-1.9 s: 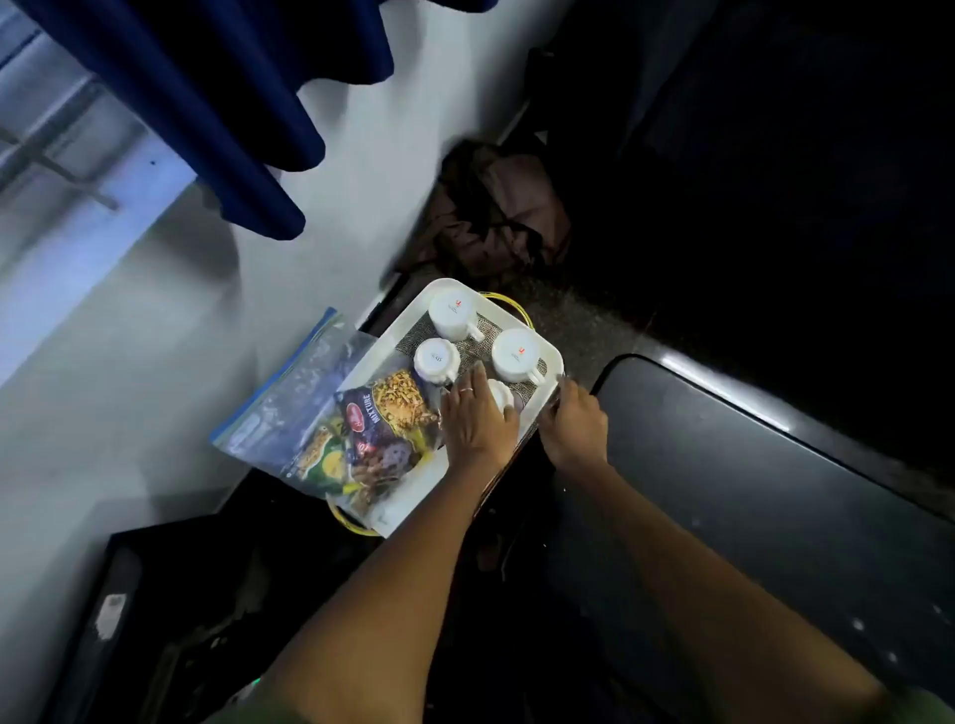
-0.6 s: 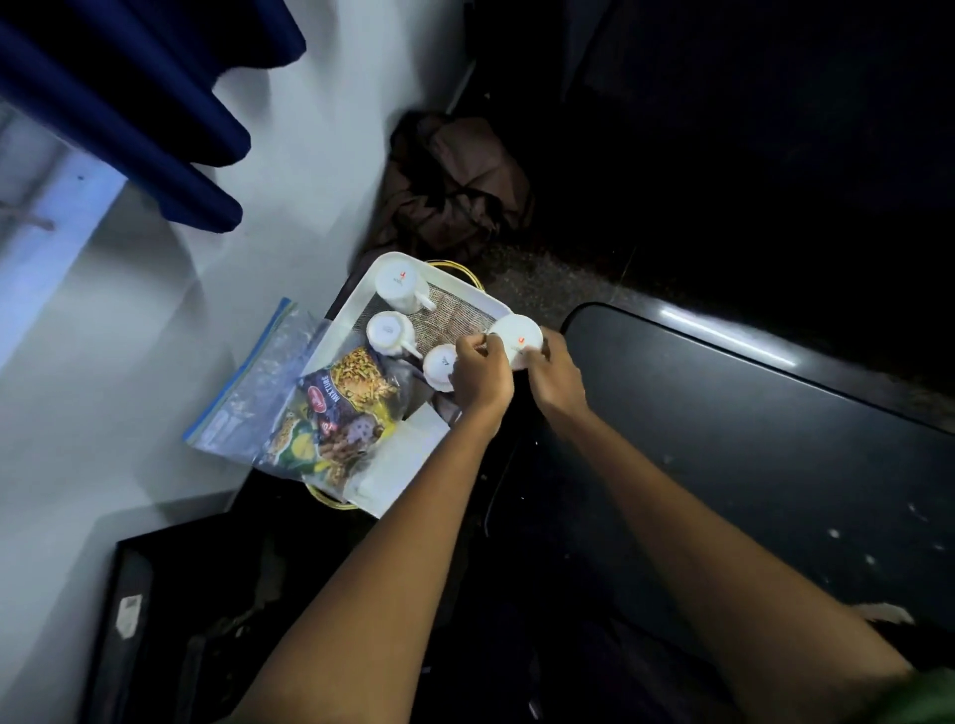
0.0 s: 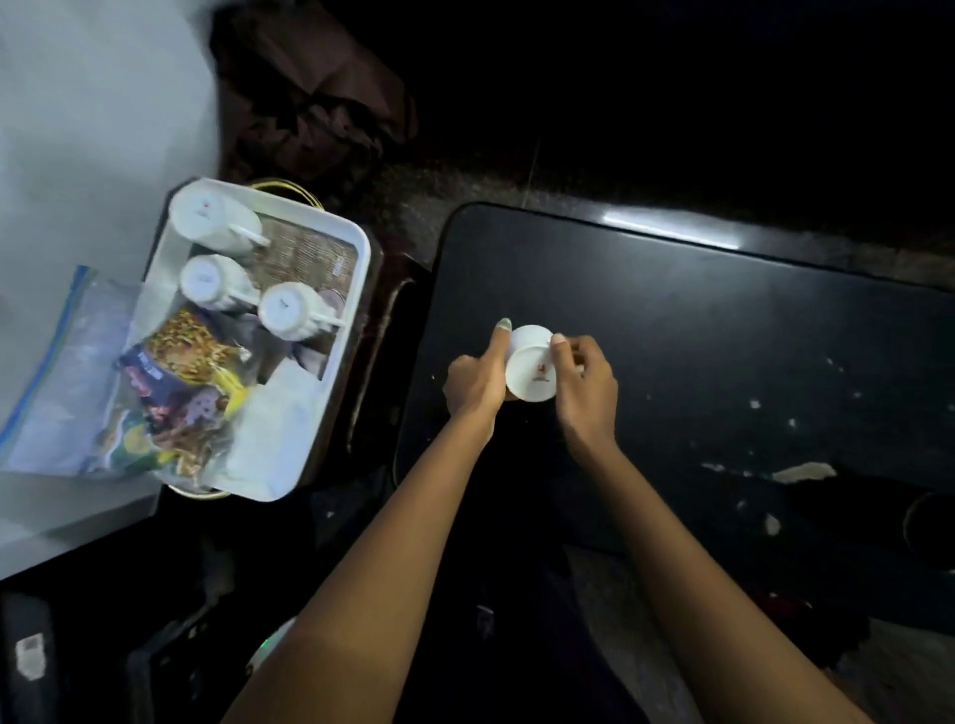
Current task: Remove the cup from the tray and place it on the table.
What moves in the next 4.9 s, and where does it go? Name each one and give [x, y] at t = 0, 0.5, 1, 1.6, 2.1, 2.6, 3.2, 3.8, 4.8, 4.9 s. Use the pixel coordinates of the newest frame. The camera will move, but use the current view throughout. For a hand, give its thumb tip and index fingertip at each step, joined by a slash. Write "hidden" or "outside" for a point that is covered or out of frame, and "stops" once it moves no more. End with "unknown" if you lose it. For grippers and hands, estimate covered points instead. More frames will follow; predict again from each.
white mug: [531, 364] [555, 380] [571, 382] [574, 368] stops
white mug: [215, 219] [215, 219] [215, 219] [215, 219] [215, 219] [215, 219] [210, 216] [216, 197] [602, 381] [626, 390]
left hand: [507, 322]/[508, 367] [560, 381]/[553, 389] [577, 404]/[544, 367] [566, 398]/[559, 343] [569, 395]/[554, 338] [447, 335]/[441, 301] [180, 219]/[154, 205] [174, 189]/[180, 194] [573, 353]/[570, 372] [608, 363]/[598, 372]
right hand: [560, 336]/[550, 349] [568, 361]/[572, 361] [585, 379]/[605, 354] [596, 383]/[606, 356] [594, 382]/[614, 350] [476, 332]/[460, 317] [263, 232]/[263, 224] [230, 227]/[210, 224] [638, 383]/[626, 382] [663, 386]/[656, 395]

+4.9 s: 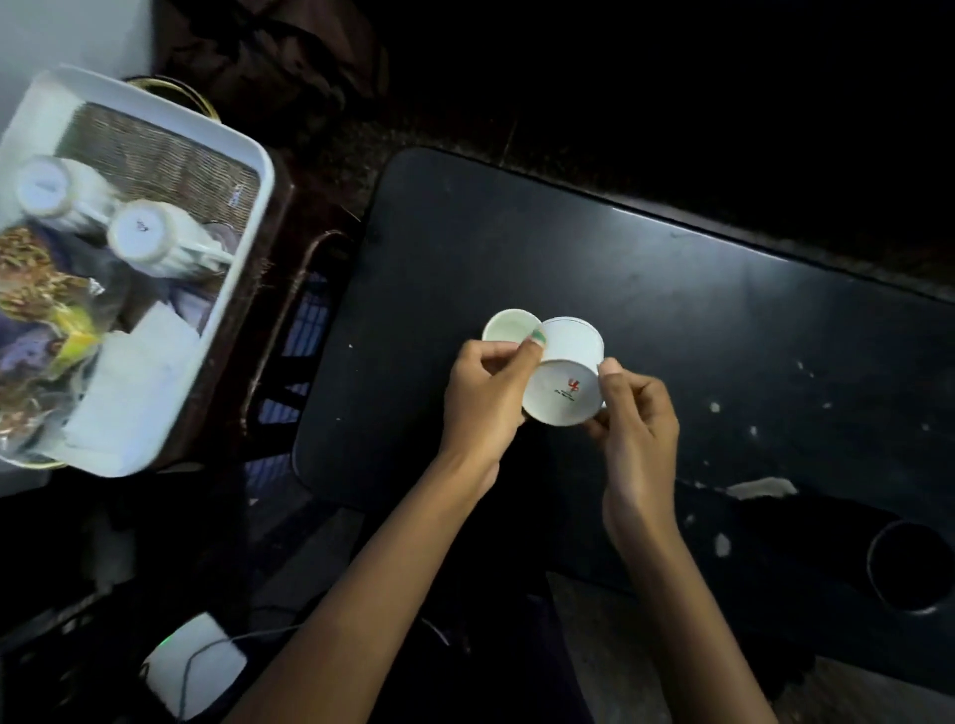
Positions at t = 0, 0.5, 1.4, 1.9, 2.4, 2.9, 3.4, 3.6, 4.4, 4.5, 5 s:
white mug: [564, 372] [626, 422] [634, 398] stops
white fluted teacup with patterned rim: [161, 239] [161, 239] [161, 239] [161, 239] [161, 239] [161, 239] [155, 235] [160, 233] [229, 315] [274, 325] [433, 404]
left hand: [538, 330]/[528, 344] [628, 427]/[611, 370] [619, 425]/[651, 349] [616, 429]/[654, 349] [565, 429]/[572, 372] [278, 356]/[254, 303] [149, 276]/[157, 267] [147, 259]/[172, 263] [206, 281]/[241, 287] [246, 294]/[277, 301] [410, 410]/[414, 340]
right hand: [604, 365]/[594, 376] [673, 464]/[673, 379] [636, 426]/[657, 357] [633, 429]/[666, 359] [615, 402]/[627, 355] [320, 339]/[313, 296] [146, 220]/[187, 222] [148, 225]/[188, 213] [223, 278]/[232, 268] [261, 291]/[306, 267] [404, 418]/[433, 337]

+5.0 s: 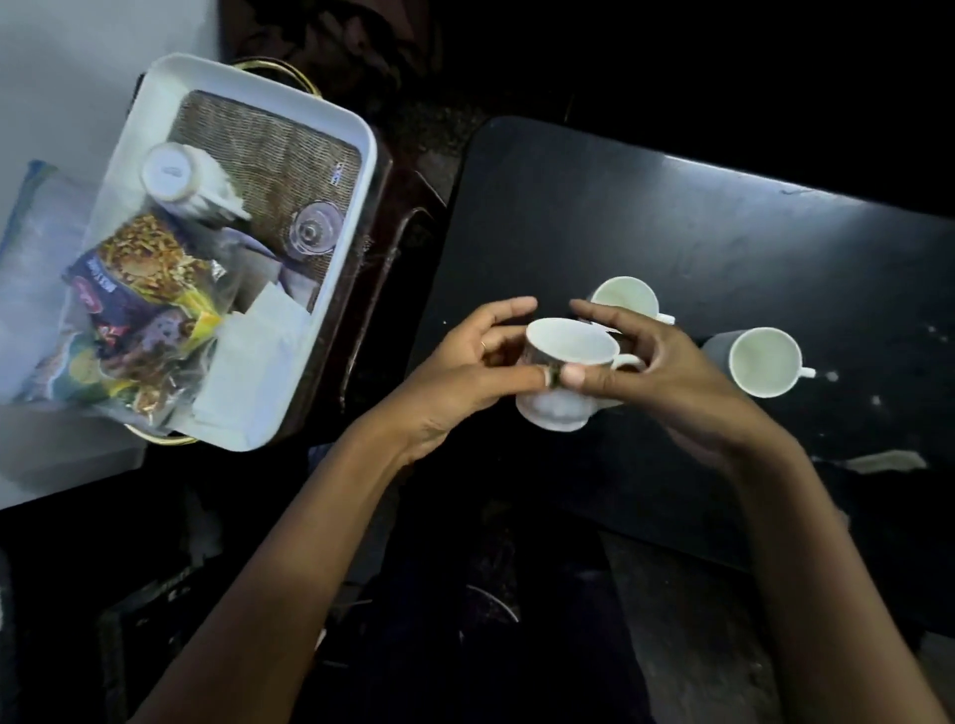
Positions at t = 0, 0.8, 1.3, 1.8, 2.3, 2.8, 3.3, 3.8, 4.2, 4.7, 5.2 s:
white fluted teacup with patterned rim: [567, 372] [595, 419] stops
white fluted teacup with patterned rim: [187, 181] [187, 181] [187, 181] [187, 181] [186, 178] [208, 169] [365, 269] [600, 356] [716, 408] [767, 454] [735, 463]
left hand: [550, 377]/[541, 308] [585, 444]/[603, 374] [576, 440]/[586, 364] [378, 308]/[363, 260] [146, 161]/[95, 127] [180, 155]/[160, 159] [320, 257]/[320, 254] [565, 352]/[568, 348] [728, 391]/[730, 407] [782, 513]/[770, 418] [723, 485]/[752, 425]
right hand: [565, 381]/[561, 304] [587, 450]/[598, 385] [577, 445]/[605, 369] [433, 281]/[425, 246] [209, 202]/[238, 165] [201, 241]/[202, 187] [358, 302]/[375, 246] [620, 340]/[636, 344] [743, 435]/[785, 389] [769, 516]/[833, 375] [738, 489]/[753, 428]

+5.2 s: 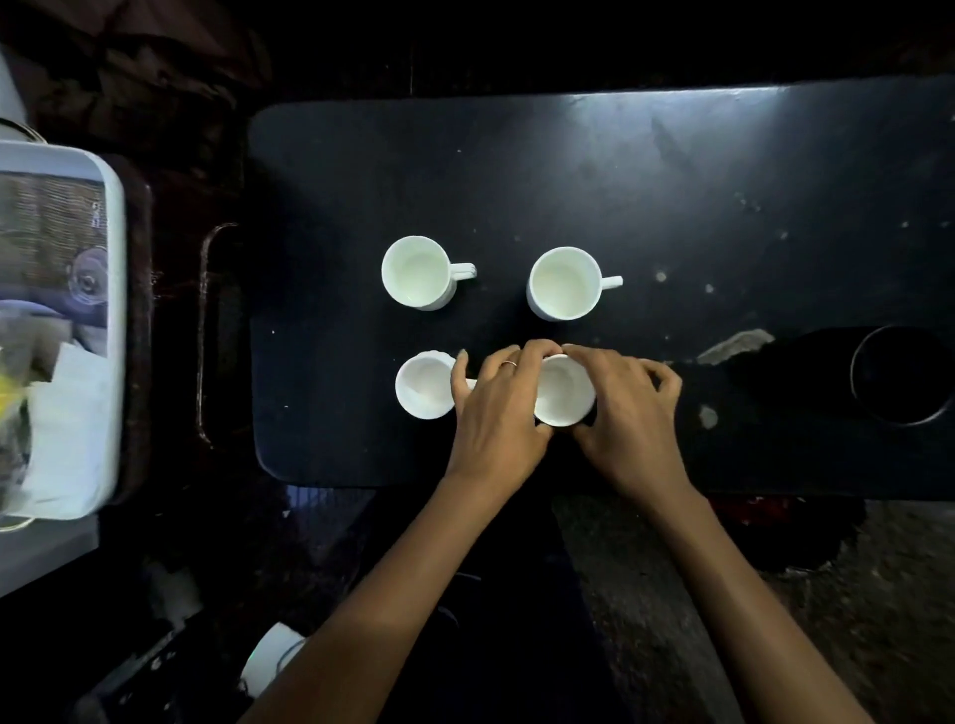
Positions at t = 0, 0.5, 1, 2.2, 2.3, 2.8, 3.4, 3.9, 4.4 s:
white mug: [419, 273] [419, 273] [419, 273] [438, 175] stops
white mug: [564, 284] [564, 284] [564, 284] [564, 284] [564, 284] [564, 284] [567, 277] [563, 189] [559, 167]
left hand: [551, 415]/[558, 348] [537, 403]/[561, 335] [450, 351]/[423, 283] [431, 241]/[389, 149] [437, 236]/[393, 143] [481, 296]/[461, 207] [529, 344]/[534, 271] [524, 274]/[526, 190] [521, 257]/[525, 168]
right hand: [570, 414]/[565, 350] [567, 413]/[575, 352] [523, 368]/[527, 318] [438, 235]/[457, 154] [440, 232]/[459, 148] [531, 271]/[549, 211] [536, 353]/[575, 289] [530, 272]/[575, 206] [528, 253]/[572, 179]

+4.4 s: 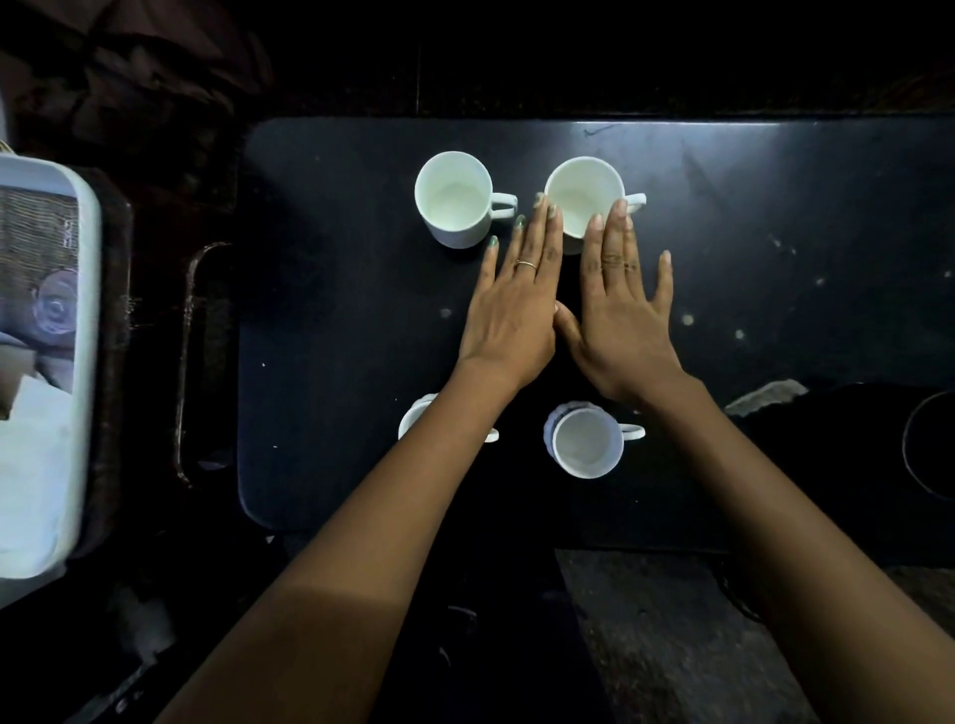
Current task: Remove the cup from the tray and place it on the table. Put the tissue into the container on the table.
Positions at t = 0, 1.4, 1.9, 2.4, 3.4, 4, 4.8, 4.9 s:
white fluted teacup with patterned rim: [418, 415] [432, 405] [441, 319] [438, 312] stops
white fluted teacup with patterned rim: [583, 439] [583, 439] [583, 439] [583, 439] [586, 382] [581, 308] [612, 299] [612, 299]
left hand: [540, 298]/[550, 203] [428, 501]/[413, 431] [434, 418]/[420, 347] [430, 416]/[413, 339] [533, 474]/[553, 398] [535, 400]/[547, 324] [330, 468]/[323, 410] [263, 476]/[236, 419]
right hand: [550, 294]/[601, 216] [453, 498]/[448, 427] [454, 418]/[451, 342] [466, 413]/[466, 335] [569, 485]/[594, 416] [558, 413]/[583, 347] [362, 441]/[347, 401] [287, 440]/[270, 404]

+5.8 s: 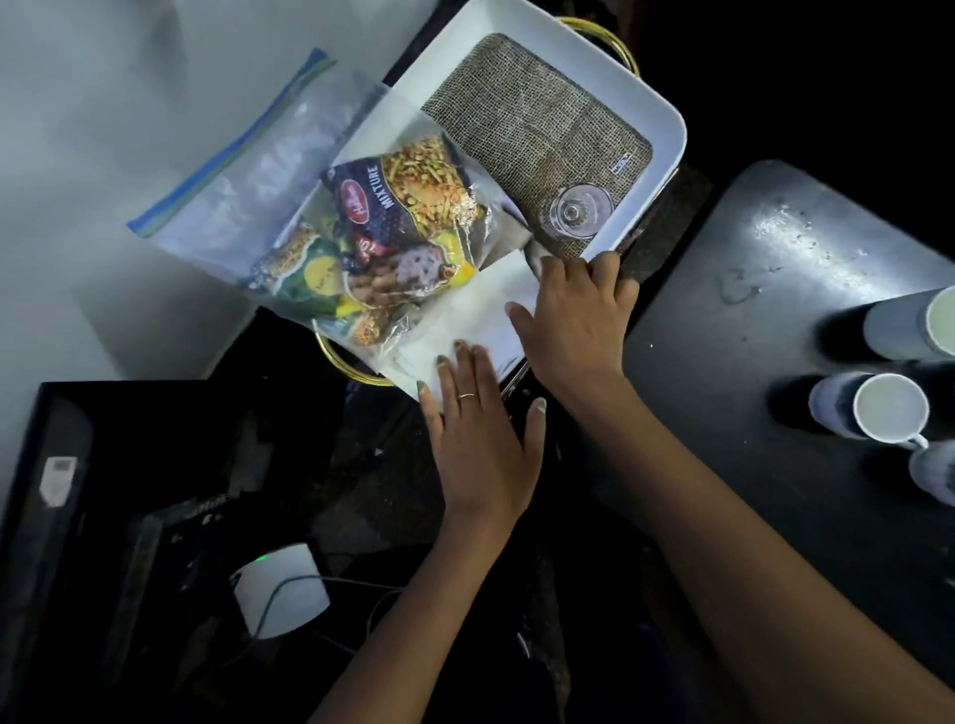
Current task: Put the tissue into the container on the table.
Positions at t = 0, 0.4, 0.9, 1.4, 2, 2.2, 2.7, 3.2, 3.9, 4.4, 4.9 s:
stack of white tissues: [463, 321] [455, 326] [463, 327] [656, 365] [817, 440] [836, 457] [786, 429] [871, 462] [811, 438] [816, 472] [869, 449]
left hand: [534, 394]/[473, 340] [531, 399]/[472, 343] [529, 402]/[481, 342] [591, 358]/[565, 326] [802, 423]/[791, 409] [823, 437]/[799, 423] [795, 419]/[792, 413] [808, 386]/[840, 428] [836, 438]/[835, 435] [832, 450]/[833, 445] [797, 365]/[807, 414]
right hand: [513, 294]/[550, 268] [490, 315]/[524, 298] [494, 328]/[499, 299] [684, 377]/[679, 355] [935, 455]/[889, 433] [950, 474]/[920, 443] outside [949, 452]/outside [804, 500]/[926, 347] [864, 475]/[861, 379] [898, 451]/[911, 450]

